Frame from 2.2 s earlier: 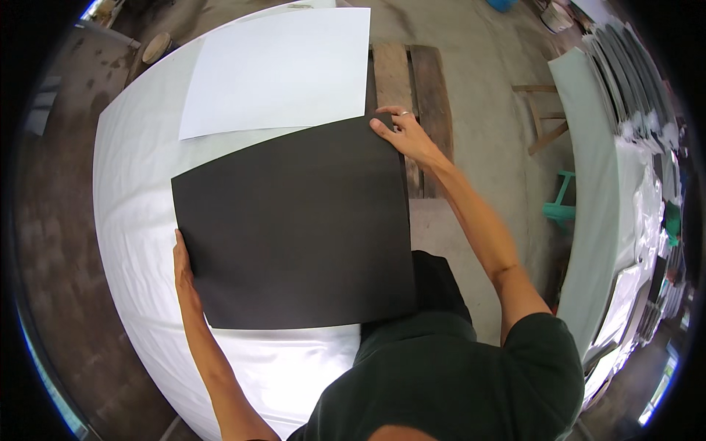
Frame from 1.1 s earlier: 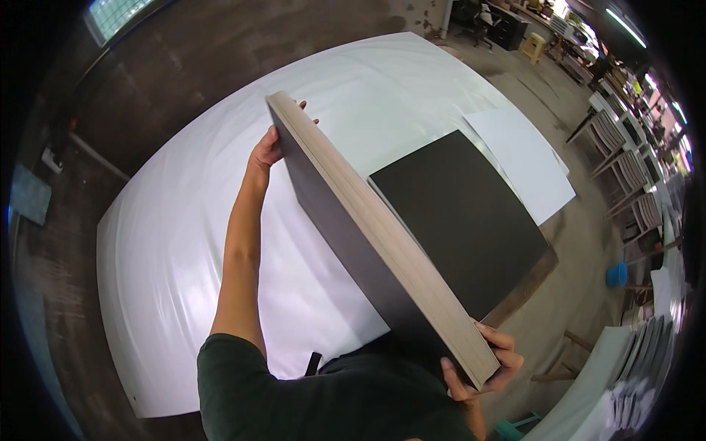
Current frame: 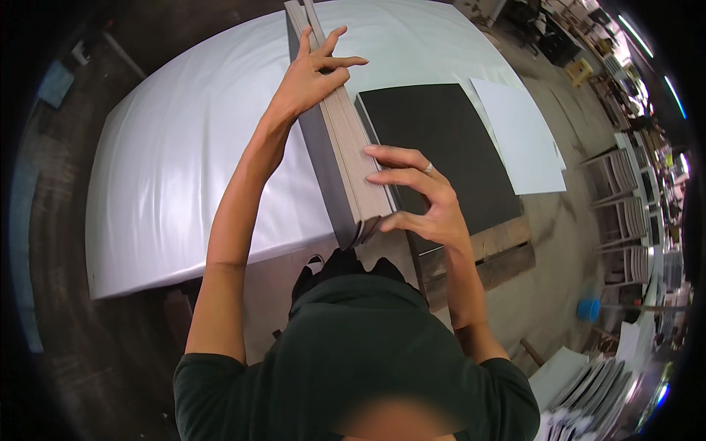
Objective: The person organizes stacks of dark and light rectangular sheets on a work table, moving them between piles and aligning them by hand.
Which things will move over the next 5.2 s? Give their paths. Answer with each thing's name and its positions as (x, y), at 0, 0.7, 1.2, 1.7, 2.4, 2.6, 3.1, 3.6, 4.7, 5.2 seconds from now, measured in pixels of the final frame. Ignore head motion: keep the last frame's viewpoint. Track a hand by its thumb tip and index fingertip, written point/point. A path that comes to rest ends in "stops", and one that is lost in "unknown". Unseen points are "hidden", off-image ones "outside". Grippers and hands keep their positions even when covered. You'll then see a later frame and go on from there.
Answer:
stack of dark sheets: (343, 149) (338, 152) (344, 161) (334, 152) (332, 154) (333, 154) (333, 155) (332, 155) (336, 168) (333, 166)
right hand: (380, 233)/(374, 181) (375, 220)/(372, 180) (376, 217)/(374, 178) (378, 217)/(379, 189) (372, 217)/(389, 193) (373, 218)/(387, 195) (367, 219)/(385, 194) (368, 217)/(386, 195) (363, 222)/(381, 197) (361, 219)/(380, 198)

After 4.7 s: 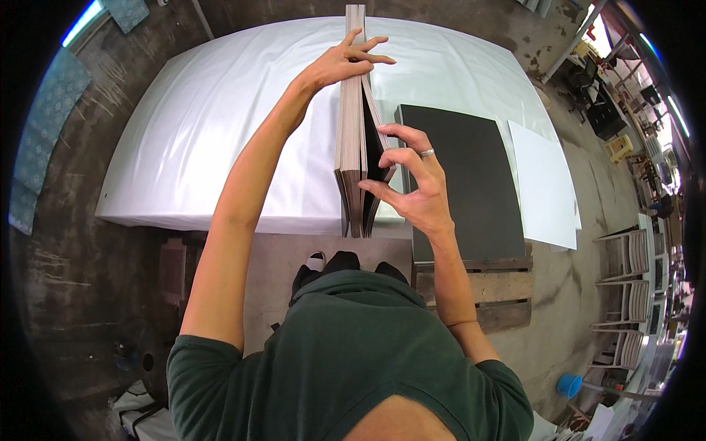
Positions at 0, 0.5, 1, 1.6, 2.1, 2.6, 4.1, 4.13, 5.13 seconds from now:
right hand: (366, 187)/(387, 167) (365, 184)/(385, 166) (365, 186)/(385, 166) (368, 184)/(379, 167) (361, 182)/(375, 162) (364, 182)/(374, 163) (360, 182)/(371, 163) (361, 182)/(372, 163) (352, 184)/(364, 161)

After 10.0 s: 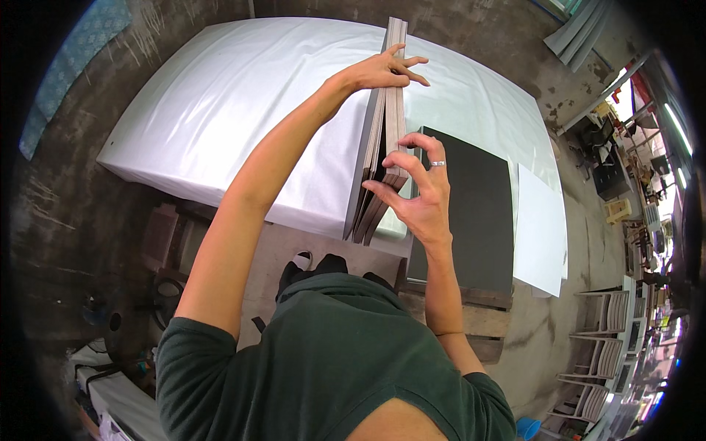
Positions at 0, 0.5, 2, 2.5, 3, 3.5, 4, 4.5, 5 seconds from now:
stack of dark sheets: (383, 135) (382, 135) (382, 133) (382, 133) (382, 134) (384, 133) (385, 144) (372, 149) (368, 151)
right hand: (374, 186)/(390, 165) (376, 184)/(384, 165) (379, 179)/(387, 165) (383, 183)/(382, 159) (383, 184)/(383, 158) (382, 185)/(382, 160) (442, 240)/(467, 223) (397, 282)/(418, 253) (416, 275)/(423, 258)

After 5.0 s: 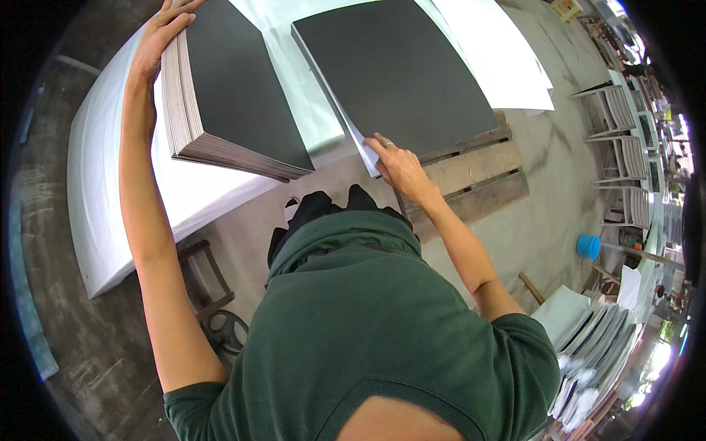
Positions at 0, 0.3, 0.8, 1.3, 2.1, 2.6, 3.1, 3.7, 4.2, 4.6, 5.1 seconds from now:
stack of dark sheets: (229, 97) (230, 97) (235, 95) (235, 85) (220, 65) (211, 54) (187, 43) (158, 73) (193, 93) (185, 112) (228, 82)
single dark sheet: (394, 80) (394, 79) (393, 76) outside (235, 43) (244, 28) (200, 12) (177, 56) (212, 72) (202, 95) hidden
left hand: (186, 19)/outside (188, 17)/outside (190, 20)/outside (201, 15)/outside (208, 11)/outside outside outside (142, 28)/(161, 7) (190, 35)/(199, 17) (182, 34)/(187, 23) outside
right hand: (379, 169)/(375, 146) (374, 173)/(373, 157) (373, 165)/(380, 148) (368, 6)/outside (232, 200)/(279, 126) (249, 185)/(305, 171) (217, 170)/(274, 166) (287, 191)/(302, 168) (267, 165)/(278, 152) (273, 172)/(284, 159) (228, 127)/(260, 140)

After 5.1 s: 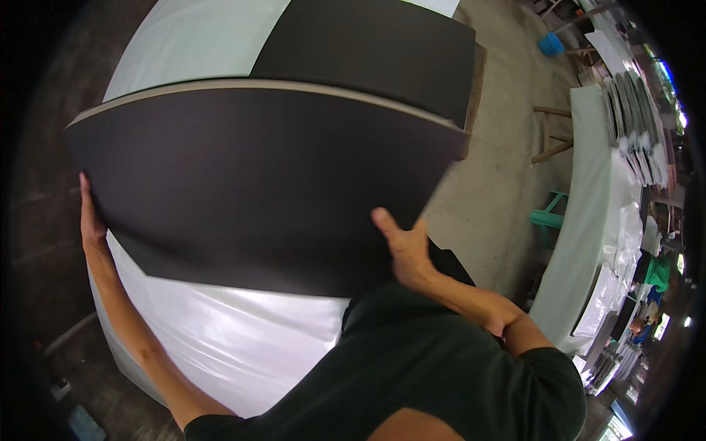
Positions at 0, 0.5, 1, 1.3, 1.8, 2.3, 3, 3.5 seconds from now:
stack of dark sheets: (265, 185) (277, 223) (290, 203) stops
stack of dark sheets: (370, 50) (370, 50) (373, 59) (356, 76) (376, 47) (354, 44) outside outside
left hand: (79, 177)/(96, 166) (158, 165)/(159, 156) (266, 67)/(245, 52) (271, 36)/(249, 39) outside (145, 13)/outside outside outside
right hand: (376, 208)/(388, 193) (347, 217)/(353, 226) (480, 60)/(477, 70) (453, 32)/(443, 48) (480, 5)/outside (517, 92)/(534, 47) (501, 30)/outside (525, 30)/outside

